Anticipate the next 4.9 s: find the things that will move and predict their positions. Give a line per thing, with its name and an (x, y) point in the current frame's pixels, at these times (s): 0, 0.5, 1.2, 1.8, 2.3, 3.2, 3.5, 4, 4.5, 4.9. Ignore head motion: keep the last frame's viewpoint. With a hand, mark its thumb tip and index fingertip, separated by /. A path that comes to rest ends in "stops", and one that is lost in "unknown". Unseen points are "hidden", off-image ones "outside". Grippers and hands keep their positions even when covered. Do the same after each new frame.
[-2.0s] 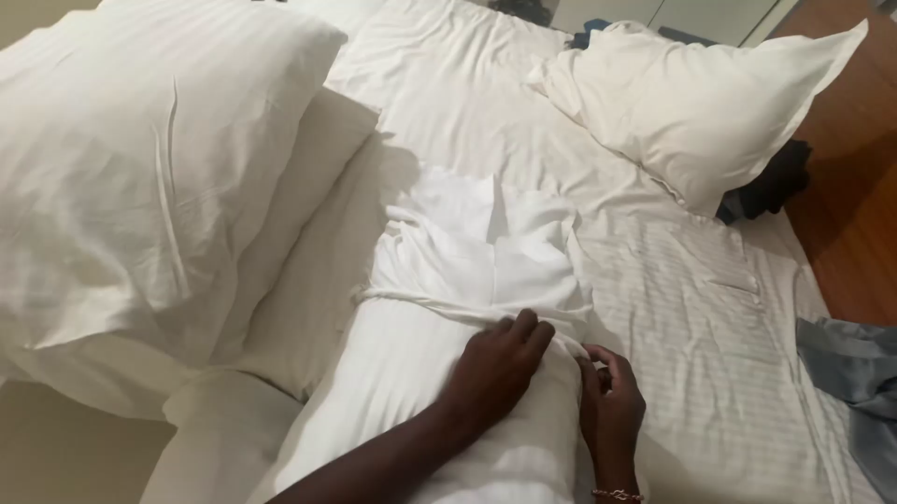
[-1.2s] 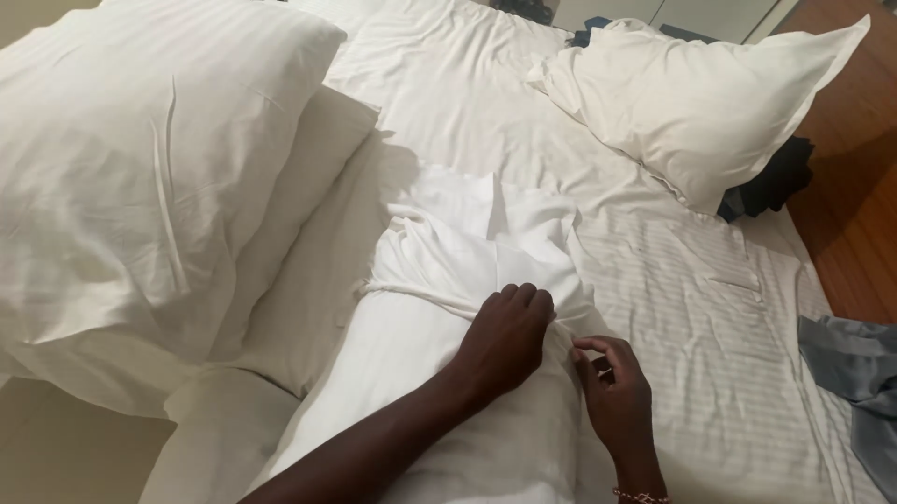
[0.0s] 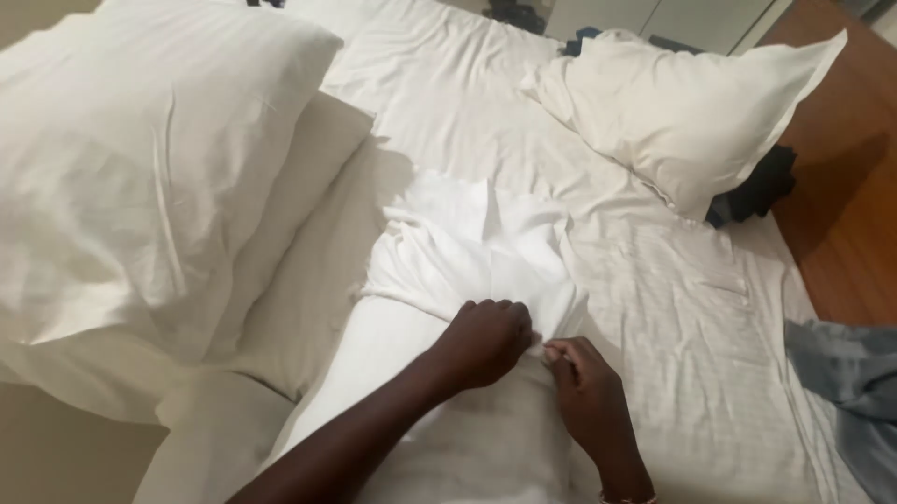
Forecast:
white pillow in pillowcase: (454, 347) (461, 346) (457, 345) (456, 345) (450, 344) (444, 340) (440, 339) (425, 342) (422, 357) (425, 358)
left hand: (529, 339)/(514, 335) (475, 319)/(468, 316) (428, 312)/(425, 302) (405, 316)/(408, 312) (362, 288)/(356, 275) (356, 302)/(360, 294) (345, 297)/(356, 289) (336, 310)/(316, 299) (338, 318)/(340, 310) (350, 290)/(346, 309)
right hand: (553, 352)/(548, 347) (517, 337)/(528, 328) (496, 316)/(496, 324) (415, 306)/(421, 305) (410, 307)/(414, 307) (401, 302)/(399, 298) (409, 301)/(408, 299) (404, 307)/(405, 303) (408, 316)/(413, 325) (375, 328)/(385, 311)

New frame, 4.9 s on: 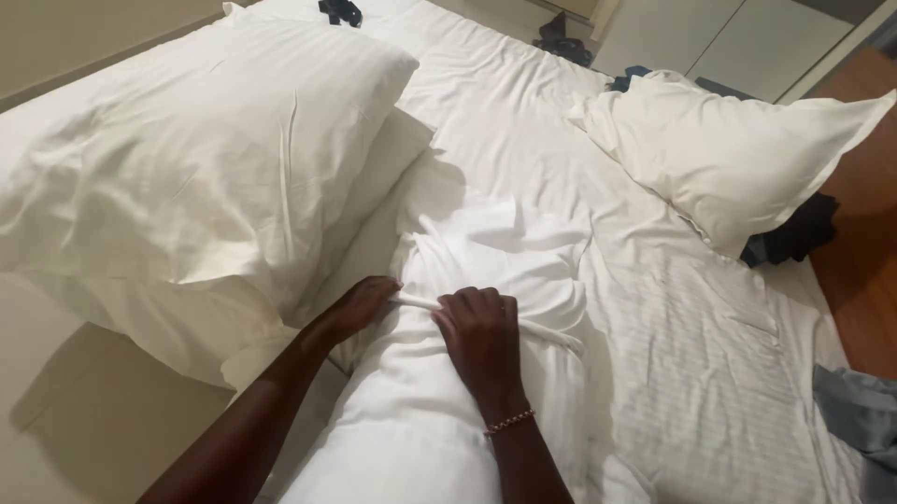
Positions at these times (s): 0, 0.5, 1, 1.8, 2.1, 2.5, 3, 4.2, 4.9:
left hand: (397, 287)/(391, 305) (419, 308)/(423, 300) (414, 286)/(414, 299) (453, 302)/(447, 311) (491, 327)/(492, 313) (503, 313)/(490, 321) (523, 336)/(527, 329) (556, 349)/(560, 340) (572, 349)/(575, 341)
right hand: (433, 316)/(444, 302) (451, 297)/(459, 312) (475, 311)/(478, 313) (514, 323)/(521, 325) (527, 317)/(533, 325) (538, 339)/(544, 330) (555, 337)/(553, 331) (584, 349)/(587, 337) (588, 371)/(566, 383)

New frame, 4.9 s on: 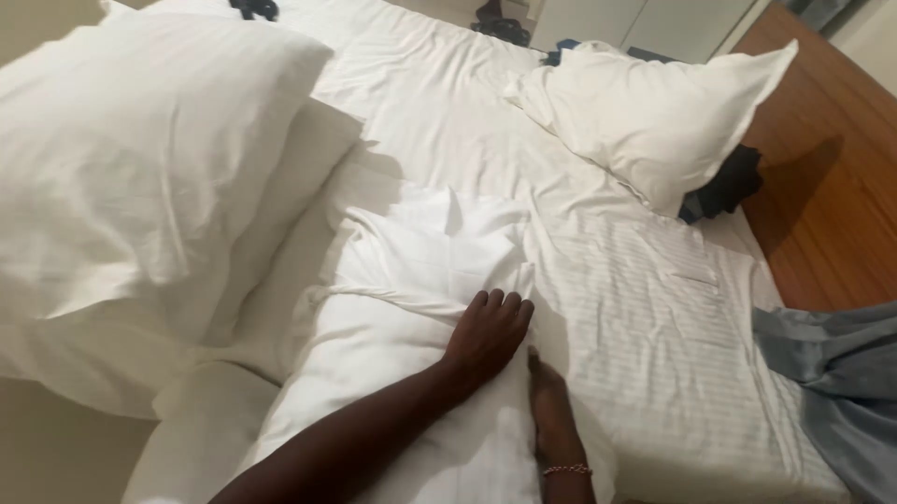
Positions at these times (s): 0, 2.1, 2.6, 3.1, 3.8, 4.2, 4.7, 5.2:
left hand: (511, 328)/(513, 320) (533, 359)/(537, 352) (515, 365)/(515, 369) (522, 368)/(518, 363) (527, 348)/(516, 343) (513, 345)/(506, 340) (524, 344)/(509, 331) (510, 361)/(496, 344)

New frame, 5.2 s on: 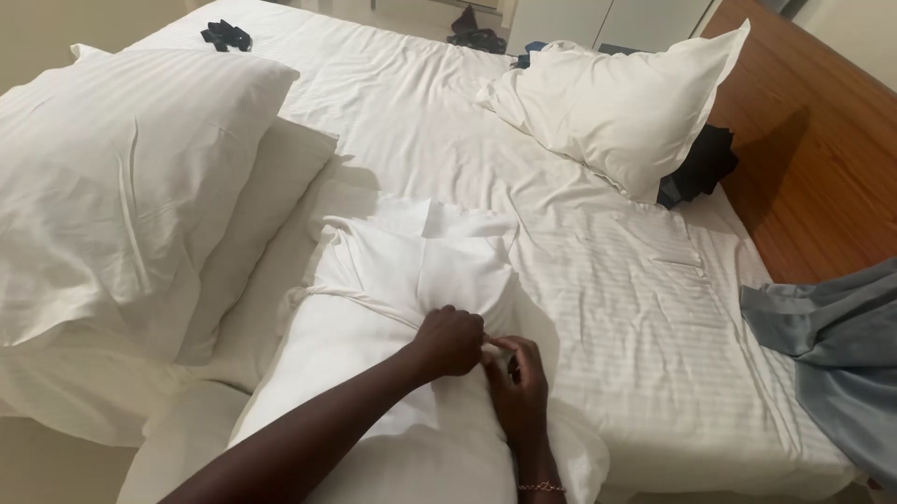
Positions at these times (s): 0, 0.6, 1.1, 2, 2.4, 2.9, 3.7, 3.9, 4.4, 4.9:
left hand: (484, 356)/(470, 341) (460, 336)/(450, 333) (454, 343)/(450, 335) (422, 324)/(423, 324) (399, 327)/(399, 325) (393, 324)/(390, 324) (378, 312)/(376, 309) (370, 305)/(365, 313) (348, 289)/(346, 299) (314, 297)/(319, 302)
right hand: (489, 350)/(498, 337) (495, 343)/(492, 348) (468, 350)/(465, 343) (437, 336)/(437, 337) (442, 328)/(444, 329) (410, 325)/(412, 330) (390, 323)/(394, 326) (391, 317)/(392, 323) (365, 304)/(373, 309) (342, 299)/(352, 304)

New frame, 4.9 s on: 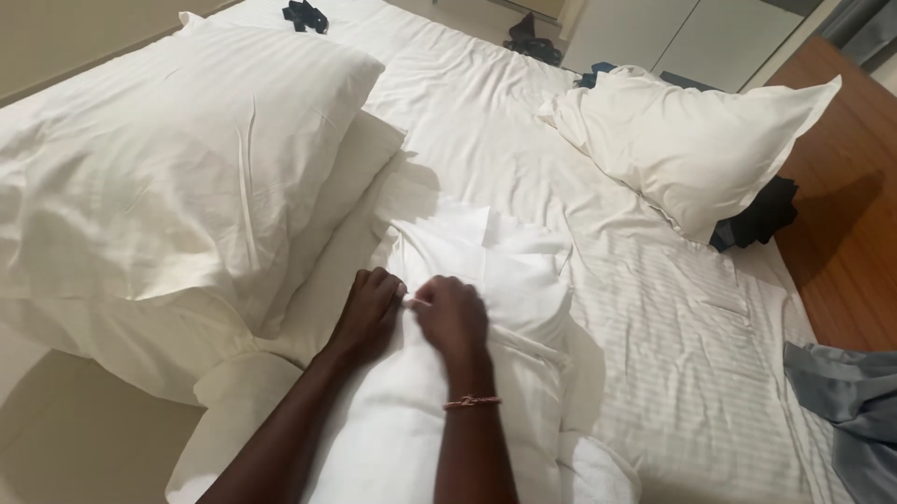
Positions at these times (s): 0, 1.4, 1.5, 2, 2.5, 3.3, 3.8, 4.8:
white pillow in pillowcase: (460, 356) (442, 337) (440, 338) (446, 340) (446, 341) (441, 344) (440, 350) (453, 358)
left hand: (397, 291)/(399, 296) (355, 309)/(362, 308) (356, 314)/(361, 311) (383, 311)/(373, 316) (362, 320)/(352, 302) (376, 316)/(374, 304) (372, 321)/(377, 316) (428, 333)/(424, 322)
right hand: (421, 297)/(427, 302) (390, 288)/(398, 292) (389, 286)/(396, 289) (387, 288)/(391, 297) (392, 313)/(400, 306) (404, 304)/(408, 314) (409, 328)/(416, 325) (460, 325)/(459, 335)

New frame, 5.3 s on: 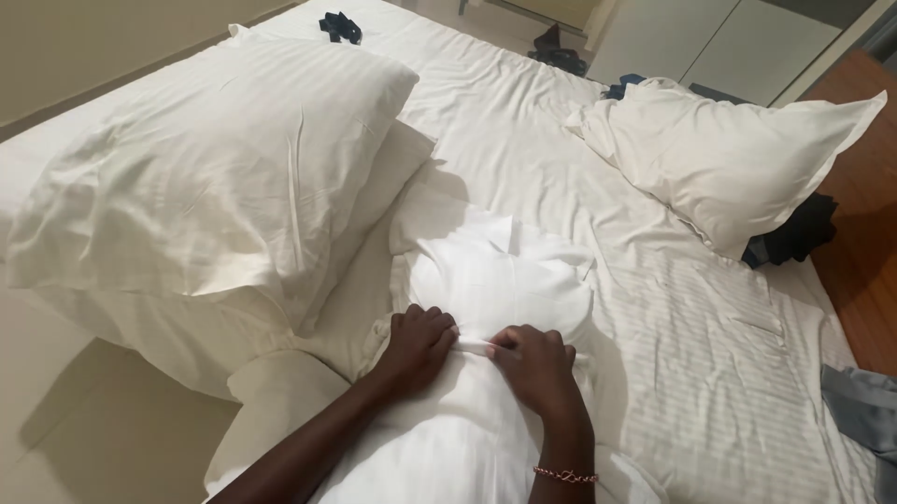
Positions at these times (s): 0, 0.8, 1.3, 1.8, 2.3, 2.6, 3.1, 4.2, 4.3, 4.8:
white pillow in pillowcase: (476, 370) (474, 364) (475, 365) (473, 371) (479, 376) (494, 378) (504, 382) (496, 380) stops
left hand: (451, 338)/(452, 337) (475, 337)/(469, 339) (509, 342)/(493, 343) (515, 339)/(503, 343) (523, 351)/(512, 349) (538, 354)/(525, 357) (563, 368)/(556, 362) (570, 369)/(560, 372) (573, 370)/(564, 370) (606, 395)/(580, 380)
right hand: (486, 350)/(492, 349) (510, 348)/(514, 353) (522, 346)/(520, 352) (539, 340)/(538, 354) (553, 369)/(557, 371) (574, 367)/(573, 381) (580, 366)/(581, 376) (593, 393)/(596, 382) (598, 392)/(598, 387) (610, 393)/(602, 375)

